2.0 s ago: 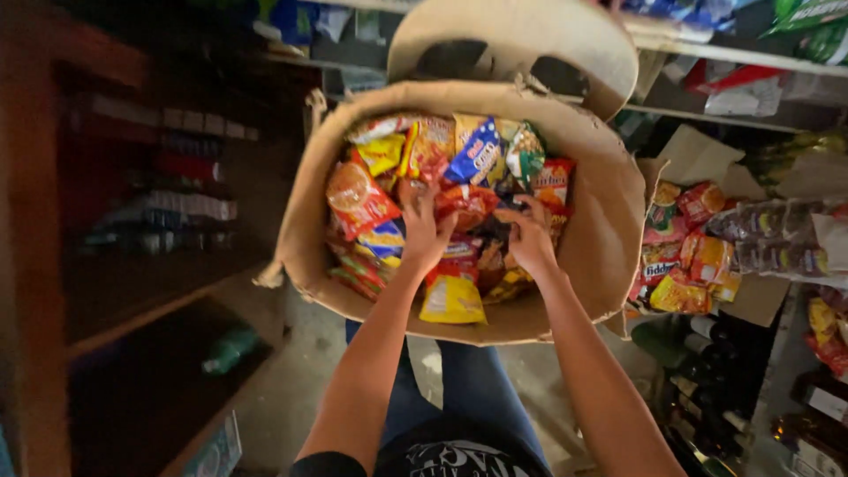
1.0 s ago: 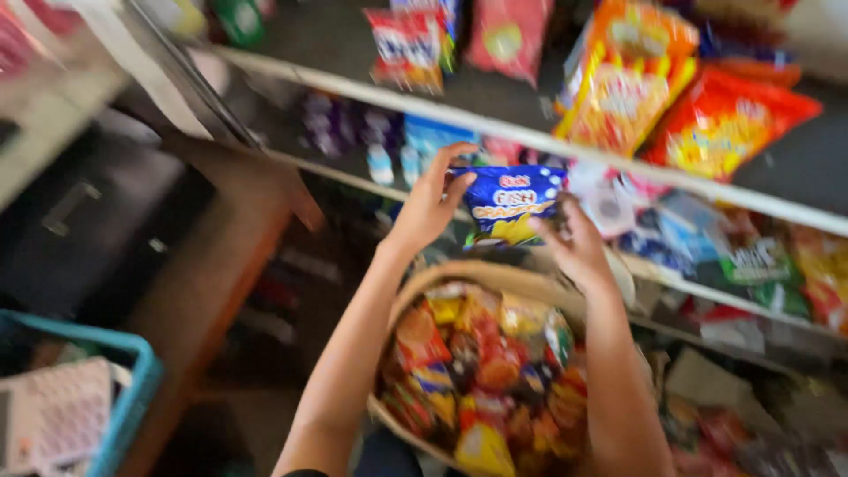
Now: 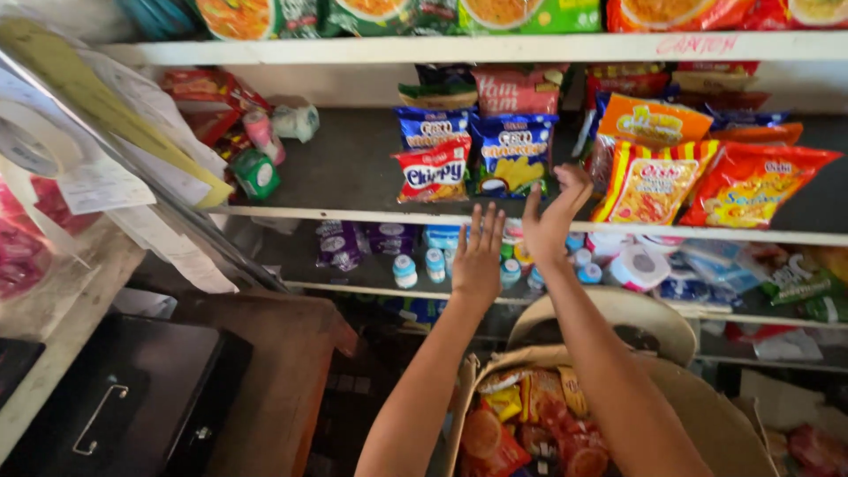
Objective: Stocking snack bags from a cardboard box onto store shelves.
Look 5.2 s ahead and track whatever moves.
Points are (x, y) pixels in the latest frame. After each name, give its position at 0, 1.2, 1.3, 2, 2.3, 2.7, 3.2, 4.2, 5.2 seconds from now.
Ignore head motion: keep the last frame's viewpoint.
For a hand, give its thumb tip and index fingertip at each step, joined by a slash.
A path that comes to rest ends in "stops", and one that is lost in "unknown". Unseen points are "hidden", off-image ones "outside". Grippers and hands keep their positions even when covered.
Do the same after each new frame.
green Nagaraya nut bag: hidden (612, 351) (614, 342) (609, 387) (568, 363) (485, 302) (453, 280) (459, 165) hidden
left hand: (488, 259)/(499, 213) (628, 417)/(624, 397) (625, 418)/(617, 395) (625, 396)/(600, 363) (580, 383)/(552, 332) (477, 310)/(461, 266) (404, 290)/(410, 276) (462, 195)/(430, 137) (522, 368)/(504, 326)
right hand: (537, 186)/(562, 168) (626, 387)/(616, 358) (625, 379)/(623, 350) (656, 392)/(655, 358) (612, 352)/(610, 349) (511, 290)/(506, 260) (469, 295)/(470, 278) (463, 175)/(481, 158) (549, 344)/(545, 324)

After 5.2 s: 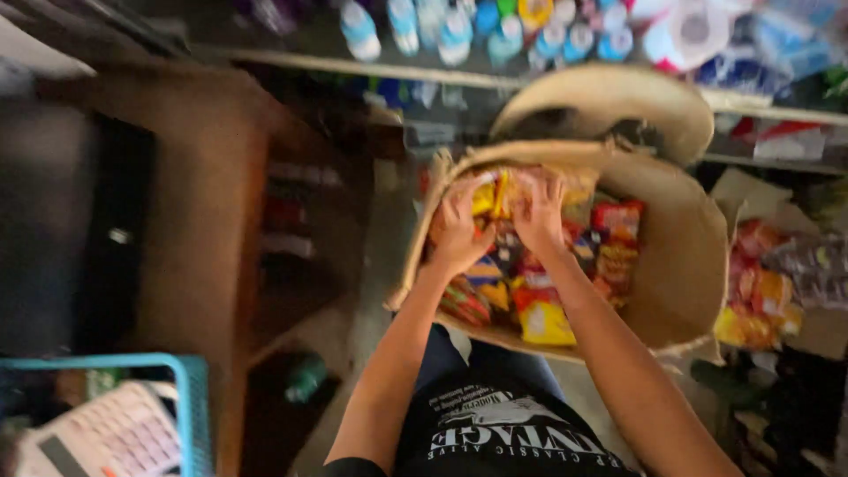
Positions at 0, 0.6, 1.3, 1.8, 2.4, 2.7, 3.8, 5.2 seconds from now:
striped Oishi Prawn Crackers bag: (517, 192) (517, 192) (517, 192) (505, 188) (496, 233) (501, 185) outside outside
red Nagaraya nut bag: (472, 176) (472, 176) (472, 176) (472, 176) (472, 176) (472, 176) (472, 176) (453, 235)
red-orange noodle packet: hidden (525, 236) (586, 206) (596, 238) stops
left hand: (491, 224)/(475, 179) (521, 294)/(510, 269) (503, 271)/(485, 246) (503, 267)/(483, 247) (492, 241)/(486, 222) (477, 182)/(468, 148) (466, 190)/(472, 169) (453, 249)/(438, 221)
right hand: (525, 197)/(524, 175) (539, 260)/(520, 242) (585, 236)/(589, 212) (498, 232)/(488, 223) (507, 293)/(498, 288) (514, 224)/(544, 155) (527, 135)/(552, 97) (504, 257)/(487, 247)

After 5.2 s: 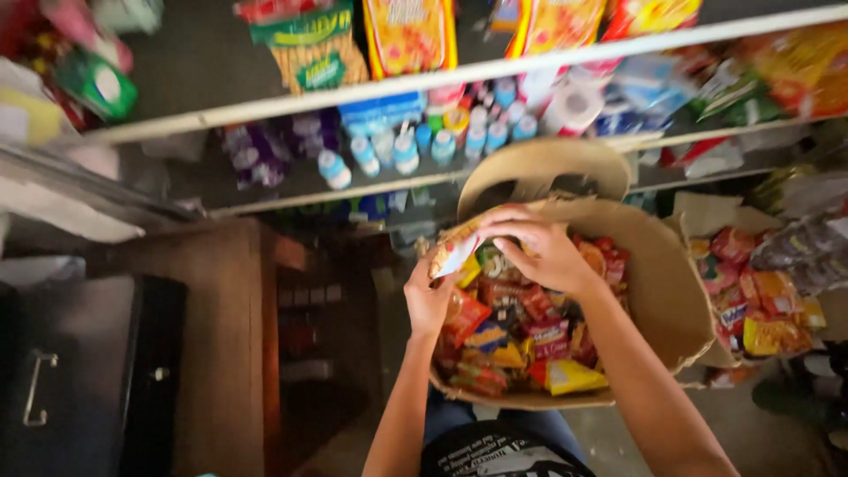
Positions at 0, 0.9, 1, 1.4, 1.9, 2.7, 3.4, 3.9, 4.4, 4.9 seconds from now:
striped Oishi Prawn Crackers bag: (409, 34) (409, 34) (409, 34) (409, 34) (437, 53) (427, 41) (425, 32) stops
striped Oishi Prawn Crackers bag: (559, 24) (595, 17) (576, 21) (524, 3) outside (513, 4) outside stops
red Nagaraya nut bag: (456, 250) (666, 94) (657, 96) (587, 23) (595, 1) stops
pink Magic Thin & Crispy bag: (549, 339) (549, 339) (549, 339) (549, 339) (549, 339) (549, 339) (549, 339) (549, 339) (544, 258) (544, 153)
left hand: (459, 266)/(441, 246) (576, 46)/outside (552, 56)/(505, 6) (534, 60)/(538, 13) (544, 94)/(522, 39) (450, 91)/(449, 55) (506, 254)/(496, 220) (525, 306)/(517, 286) (531, 295)/(513, 274) (537, 181)/(498, 165)
right hand: (500, 245)/(484, 240) (654, 125)/(655, 111) (643, 126)/(645, 111) (590, 51)/(601, 17) (576, 53)/outside (476, 120)/(481, 57) (528, 230)/(510, 205) (553, 299)/(541, 286) (564, 272)/(556, 270) (585, 162)/(590, 118)

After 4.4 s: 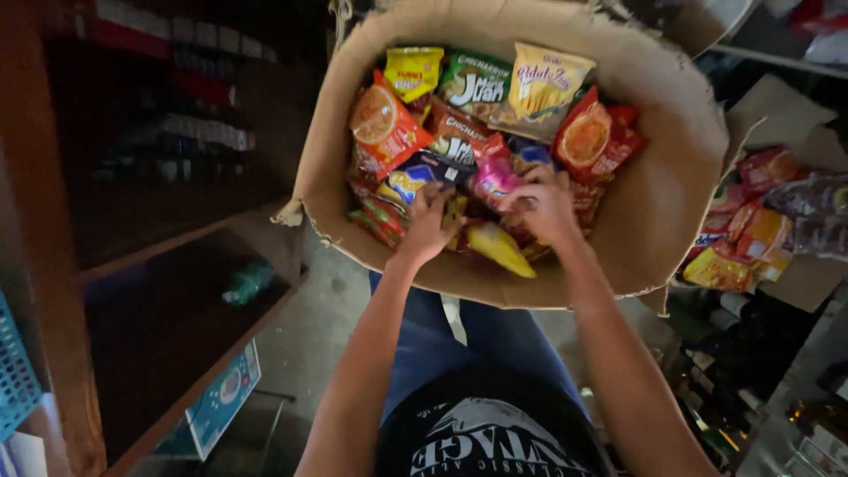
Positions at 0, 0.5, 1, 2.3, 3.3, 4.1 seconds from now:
pink Magic Thin & Crispy bag: (496, 179) outside outside hidden hidden outside
brown Mang Juan chicharron bag: (456, 138) (456, 138) (456, 138) (456, 138) (431, 149) (404, 40)
left hand: (462, 218)/(451, 184) (486, 54)/outside outside (458, 224)/(453, 189) (431, 184)/(397, 113) (405, 54)/outside
right hand: (514, 205)/(504, 200) (577, 41)/outside outside (490, 196)/(477, 186) (447, 162)/(457, 129) (422, 71)/outside

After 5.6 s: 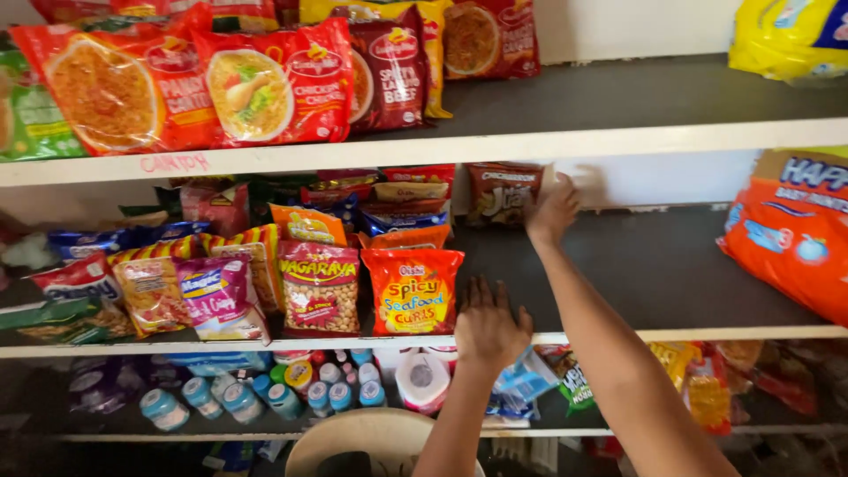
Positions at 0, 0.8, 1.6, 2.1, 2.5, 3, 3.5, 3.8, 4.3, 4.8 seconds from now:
red Nagaraya nut bag: (319, 288) (306, 274) (216, 283) (188, 279) (159, 271) stops
pink Magic Thin & Crispy bag: (221, 299) (221, 299) (122, 283) (96, 281) stops
brown Mang Juan chicharron bag: (504, 195) (479, 192) stops
red Oishi Spicy Seafood Curls bag: (413, 291) (391, 285) (251, 289) (240, 291) (228, 271) stops
orange prawn snack bag: (309, 225) (306, 224) (175, 227) (159, 225) (156, 217) stops
dark orange snack bag: (407, 238) (387, 233) (257, 237) (245, 239) (239, 227) stops
left hand: (522, 310)/(495, 280) (391, 310)/(337, 258) (263, 306)/(196, 252) (231, 307)/(152, 253) (327, 300)/(289, 271) (479, 287)/(456, 260) (458, 258)/(447, 244) (439, 395)/(433, 379) outside outside
right hand: (522, 194)/(558, 170) (367, 200)/(364, 195) (306, 194)/(299, 184) (321, 189)/(307, 180) (433, 214)/(424, 203) (533, 225)/(527, 202) (504, 218)/(496, 194) (447, 376)/(438, 359) outside outside

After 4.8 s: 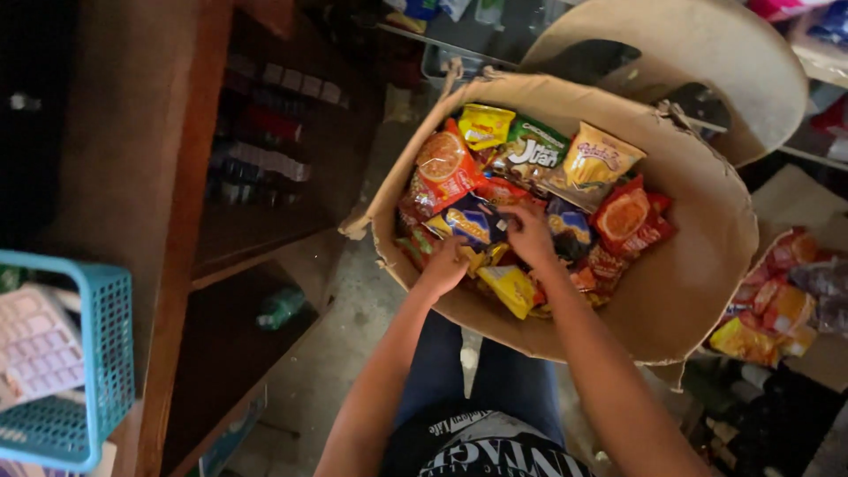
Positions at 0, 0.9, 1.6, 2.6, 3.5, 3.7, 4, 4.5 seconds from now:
navy and yellow snack bag: (469, 227) (644, 253) outside hidden hidden hidden hidden hidden
pale yellow Oishi Potato Fries bag: (596, 162) hidden hidden hidden (623, 170) (586, 183) (639, 186) outside
left hand: (466, 257)/(466, 240) (610, 245)/(613, 192) outside outside (523, 247)/(515, 227) (531, 234)/(525, 215) (619, 205)/(599, 168) outside
right hand: (509, 221)/(501, 206) (682, 236)/(684, 205) outside outside (630, 176)/(674, 158) (618, 182)/(621, 177) (699, 189)/(688, 174) outside

